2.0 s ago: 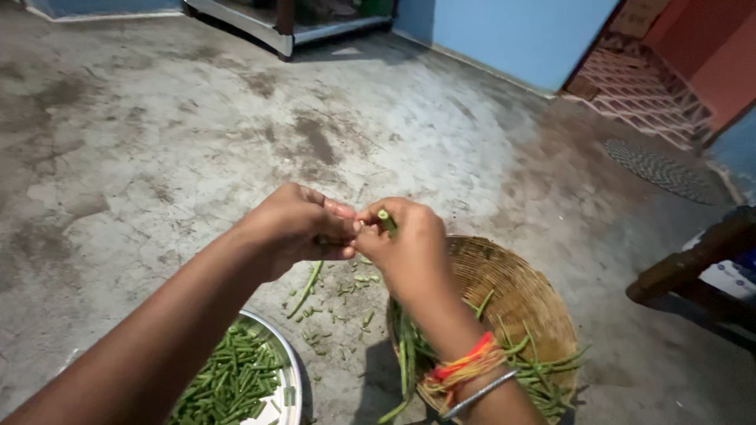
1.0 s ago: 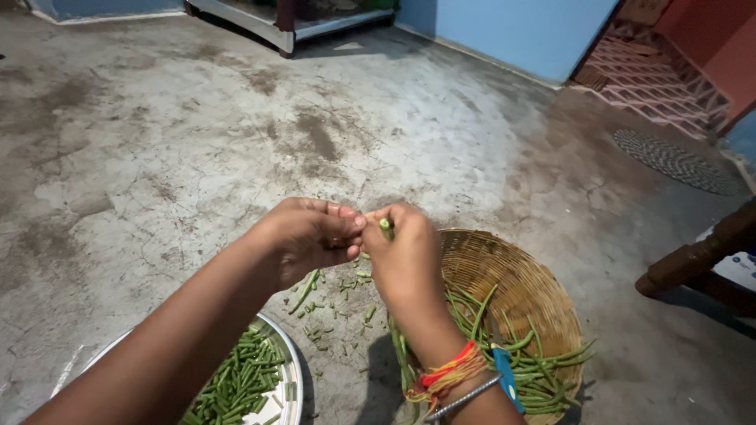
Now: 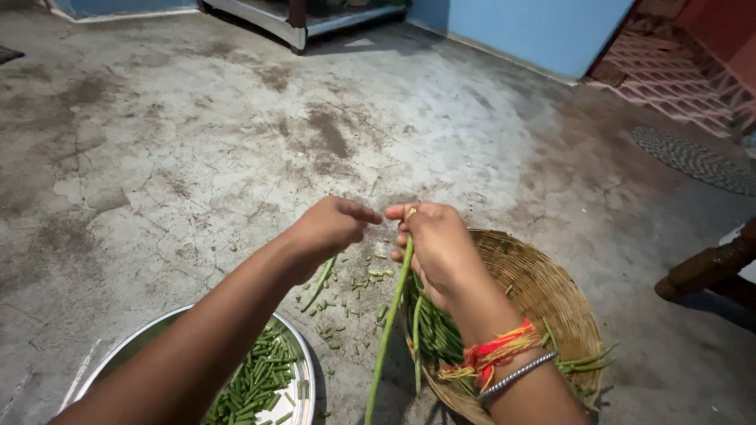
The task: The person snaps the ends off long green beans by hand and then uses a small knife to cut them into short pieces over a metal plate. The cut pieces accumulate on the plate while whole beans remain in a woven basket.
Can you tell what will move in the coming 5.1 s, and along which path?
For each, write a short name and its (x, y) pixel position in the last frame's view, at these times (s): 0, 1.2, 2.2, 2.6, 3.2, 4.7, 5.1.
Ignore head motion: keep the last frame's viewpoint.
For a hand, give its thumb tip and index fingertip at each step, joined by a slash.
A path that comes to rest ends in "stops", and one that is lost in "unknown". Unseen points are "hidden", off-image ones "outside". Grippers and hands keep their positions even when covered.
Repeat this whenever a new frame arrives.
long green bean: (391, 313) (431, 204) (443, 217) (483, 212) (595, 117) (569, 146) (490, 350)
left hand: (360, 239)/(379, 224) (344, 170)/(346, 166) (297, 118)/(309, 109) outside (628, 62)/(535, 110) (576, 56)/(556, 90) (439, 141)/(450, 124)
right hand: (406, 217)/(387, 219) (338, 171)/(331, 147) (397, 137)/(385, 131) (482, 46)/(449, 59) (628, 115)/(601, 139) (605, 113)/(608, 123) (490, 137)/(487, 162)

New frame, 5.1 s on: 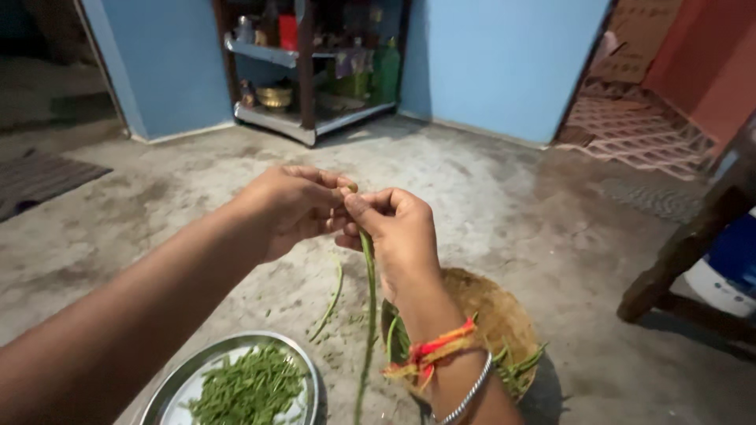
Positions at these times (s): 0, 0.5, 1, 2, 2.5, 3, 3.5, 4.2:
long green bean: (372, 301) (316, 302) (284, 362) outside outside (219, 415) (300, 358) (306, 357)
left hand: (339, 196)/(348, 188) (286, 229)/(295, 226) (246, 258)/(253, 256) (206, 345)/(217, 349) (209, 328)/(215, 331) (252, 309)/(246, 316) (299, 278)/(297, 288) (301, 269)/(300, 276)
right hand: (349, 193)/(355, 204) (294, 224)/(296, 237) (256, 258)/(253, 260) (225, 318)/(230, 310) (218, 320)/(218, 314) (261, 301)/(259, 290) (300, 272)/(305, 288) (309, 258)/(303, 283)

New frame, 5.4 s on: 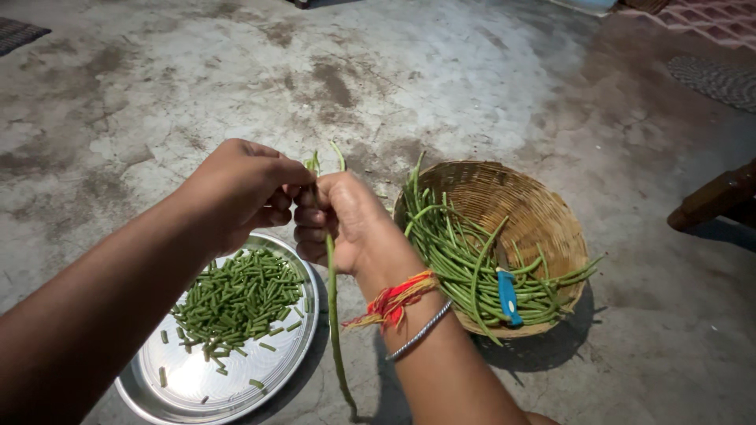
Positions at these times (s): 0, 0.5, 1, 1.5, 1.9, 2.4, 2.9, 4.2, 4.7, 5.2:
long green bean: (332, 283) (320, 272) (308, 231) (275, 232) (246, 247) (243, 237) (230, 256) (209, 249) (213, 265) (206, 274)
left hand: (305, 176)/(301, 186) (289, 148)/(289, 159) (299, 127)/(307, 145) (259, 112)/(271, 125) (209, 121)/(230, 140) (216, 152)/(241, 170) (205, 156)/(230, 173) (189, 196)/(216, 214) (187, 209)/(201, 224) (178, 202)/(220, 214)
right hand: (307, 196)/(315, 197) (296, 186)/(312, 192) (290, 149)/(291, 176) (262, 161)/(254, 170) (225, 177)/(228, 184) (221, 184)/(218, 198) (218, 213)/(212, 210) (195, 226)/(197, 244) (196, 224)/(192, 229) (187, 242)/(192, 230)

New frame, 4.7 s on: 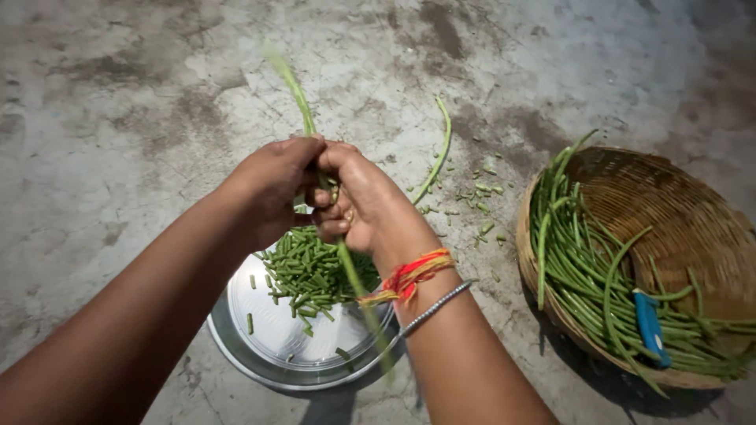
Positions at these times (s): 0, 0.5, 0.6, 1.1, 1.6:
long green bean: (333, 213) (327, 222) (324, 221) (323, 215) (302, 195)
left hand: (318, 141)/(330, 163) (312, 130)/(352, 154) (314, 122)/(360, 148) (306, 124)/(349, 151) (300, 113)/(338, 140)
right hand: (322, 161)/(319, 166) (312, 180)/(320, 167) (311, 178)/(319, 174) (310, 194)/(305, 196) (296, 188)/(295, 213)

